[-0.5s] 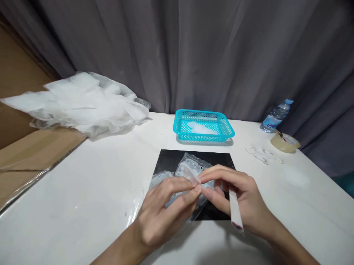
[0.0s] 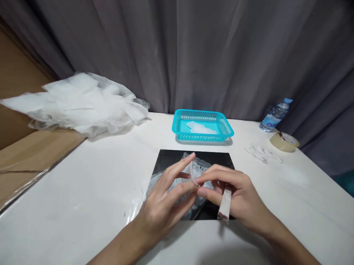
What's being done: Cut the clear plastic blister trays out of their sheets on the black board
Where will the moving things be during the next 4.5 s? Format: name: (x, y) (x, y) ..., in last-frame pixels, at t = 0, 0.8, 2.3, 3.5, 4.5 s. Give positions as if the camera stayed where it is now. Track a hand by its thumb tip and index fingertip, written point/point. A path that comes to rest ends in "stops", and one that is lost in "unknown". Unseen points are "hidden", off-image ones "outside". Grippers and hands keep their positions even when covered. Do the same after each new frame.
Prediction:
white-handled cutting knife: (227, 197) (242, 212) (226, 204) (224, 204) (224, 209)
translucent plastic blister sheet: (184, 190) (179, 194) (180, 201) (178, 200) (180, 204)
left hand: (192, 190)/(199, 190) (199, 194)/(193, 193) (201, 207)/(198, 205) (197, 206)/(194, 204) (199, 214)/(198, 211)
right hand: (198, 192)/(194, 185) (206, 194)/(202, 188) (205, 205)/(206, 209) (204, 203)/(205, 206) (201, 213)/(203, 215)

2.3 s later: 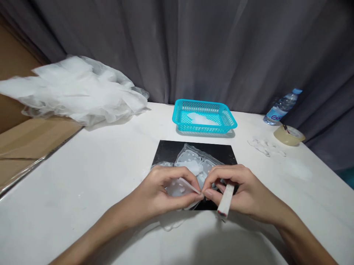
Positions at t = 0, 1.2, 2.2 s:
right hand: (204, 196)/(206, 200) (203, 194)/(204, 197) (201, 204)/(202, 206)

